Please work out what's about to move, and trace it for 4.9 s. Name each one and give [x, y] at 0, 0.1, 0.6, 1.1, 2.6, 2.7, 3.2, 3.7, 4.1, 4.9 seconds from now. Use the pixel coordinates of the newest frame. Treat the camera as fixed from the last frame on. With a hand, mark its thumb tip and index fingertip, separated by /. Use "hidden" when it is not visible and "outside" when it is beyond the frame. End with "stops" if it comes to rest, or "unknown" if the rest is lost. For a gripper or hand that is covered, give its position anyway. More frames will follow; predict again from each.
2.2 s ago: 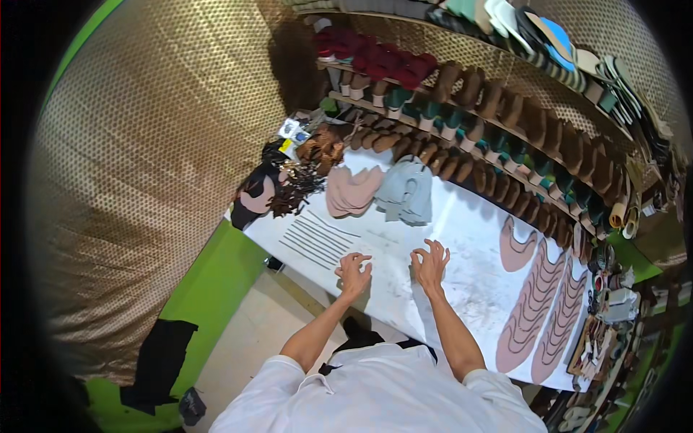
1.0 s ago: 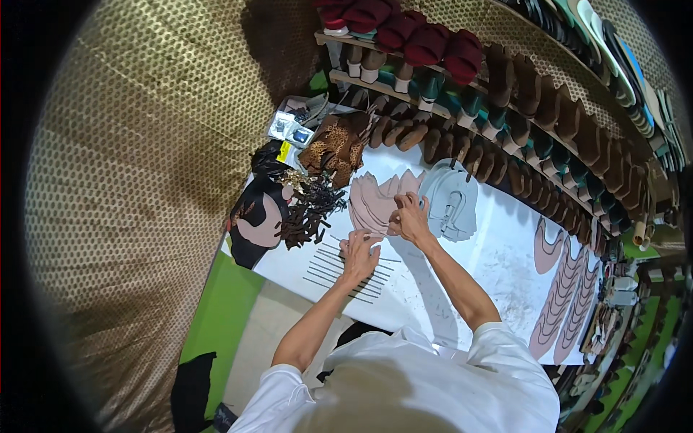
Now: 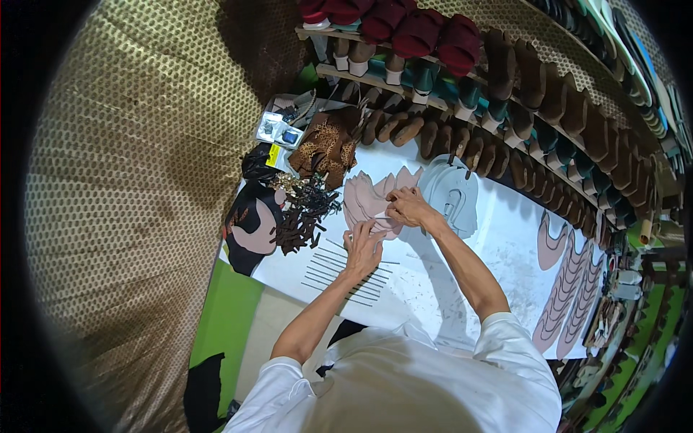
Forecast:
pink U-shaped shoe upper: [374, 207] [375, 206] [374, 208] [377, 204] [419, 317] [418, 317] [424, 316] stops
thin black trim strip: [382, 260] [382, 260] [382, 260] [382, 260] [382, 260] [382, 260] [380, 266] [403, 285] [428, 313] [423, 309]
left hand: [380, 245]/[384, 234] [383, 244]/[388, 234] [377, 243]/[382, 233] [380, 246]/[386, 228] [323, 243]/[327, 233] [327, 245]/[331, 237] [377, 266]/[383, 257] [393, 276]/[398, 266] [399, 291]/[400, 287] [385, 273]/[407, 268]
right hand: [389, 217]/[389, 214] [392, 216]/[395, 215] [392, 221]/[391, 216] [391, 209]/[397, 207] [419, 321]/[421, 315] [417, 321]/[420, 315] [400, 265]/[402, 260] [407, 277]/[409, 273] [444, 319]/[445, 319] [411, 295]/[413, 291]

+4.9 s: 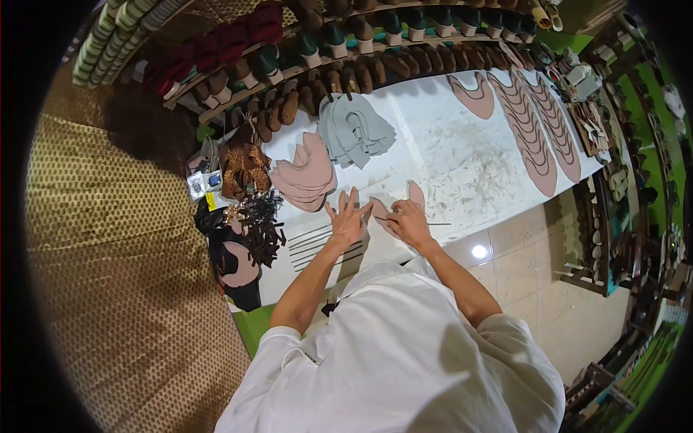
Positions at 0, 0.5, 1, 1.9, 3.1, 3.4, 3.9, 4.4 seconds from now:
thin black trim strip: [398, 222] [400, 218] [399, 208] stops
right hand: [389, 223]/[389, 219] [387, 213]/[388, 209] [380, 199]/[382, 199] [379, 200]/[382, 199] [392, 205]/[396, 207] [391, 209]/[394, 211] stops

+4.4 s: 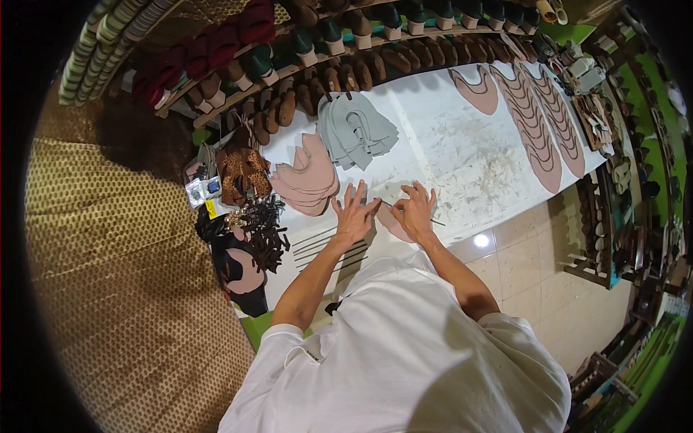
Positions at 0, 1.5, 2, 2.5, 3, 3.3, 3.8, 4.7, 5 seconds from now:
left hand: [366, 216]/[379, 200] [375, 220]/[385, 207] [376, 219]/[384, 208] [375, 222]/[387, 210] [384, 225]/[390, 213] [384, 226]/[390, 212] [383, 227]/[391, 210] [384, 230]/[394, 214] [391, 230]/[396, 214]
right hand: [393, 211]/[397, 209] [392, 214]/[396, 214] [394, 213]/[398, 215] [394, 214]/[397, 215] [394, 219]/[398, 214] [403, 220]/[404, 217] [403, 217]/[405, 217] [403, 216]/[405, 216] [410, 220]/[411, 214]

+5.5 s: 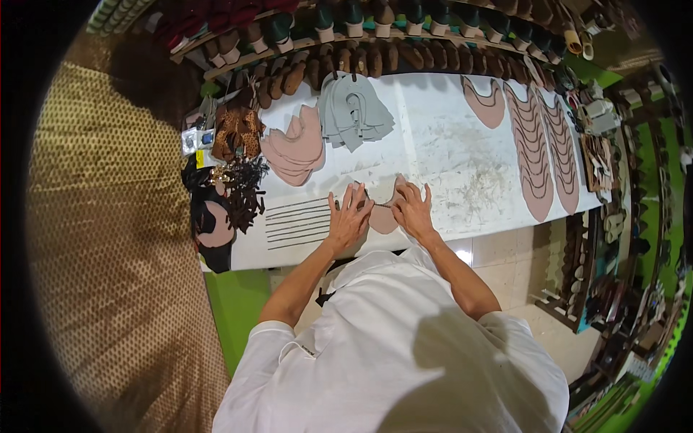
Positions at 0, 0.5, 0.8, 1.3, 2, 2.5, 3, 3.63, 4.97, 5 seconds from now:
left hand: [365, 218]/[374, 201] [365, 222]/[376, 204] [367, 223]/[377, 204] [374, 224]/[380, 205] [382, 221]/[384, 205] [382, 222]/[384, 205] [383, 221]/[386, 203] [385, 222]/[388, 203] [387, 222]/[394, 199] [387, 222]/[394, 199]
right hand: [396, 208]/[398, 207] [394, 206]/[396, 202] [393, 203]/[396, 200] [393, 203]/[398, 203] [393, 203]/[397, 201] [403, 202]/[405, 200] [401, 198]/[405, 196] stops

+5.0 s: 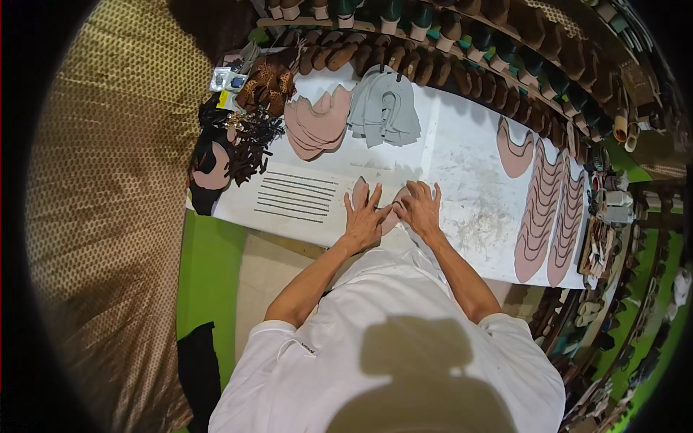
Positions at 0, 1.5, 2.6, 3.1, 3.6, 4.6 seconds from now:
left hand: [377, 225]/[392, 207] [380, 224]/[395, 203] [383, 222]/[397, 199] [385, 214]/[398, 194] [386, 215]/[398, 195] [395, 212]/[400, 191]
right hand: [401, 205]/[404, 203] [402, 194]/[405, 193] [404, 191]/[408, 190] stops

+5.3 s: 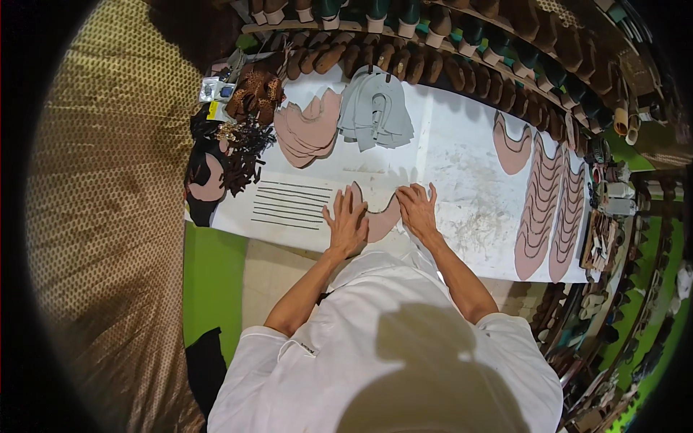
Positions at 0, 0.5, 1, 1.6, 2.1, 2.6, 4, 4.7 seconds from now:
pink U-shaped shoe upper: [378, 224] [378, 224] [373, 236] [373, 237] [443, 248] [512, 199] [511, 166] [511, 166]
thin black trim strip: [378, 212] [378, 212] [374, 211] [374, 210] [437, 220] [498, 184] [513, 154] [513, 154]
left hand: [365, 221]/[366, 204] [363, 226]/[364, 208] [355, 213]/[346, 194] [353, 206]/[350, 204] [415, 212]/[412, 207] [474, 178]/[472, 174] [457, 175]/[450, 153] [319, 224]/[313, 207]
right hand: [401, 203]/[397, 191] [389, 221]/[383, 210] [392, 214]/[396, 205] [399, 209]/[403, 209] [462, 222]/[464, 224] [517, 190]/[518, 189] [485, 181]/[488, 175] [365, 197]/[366, 193]

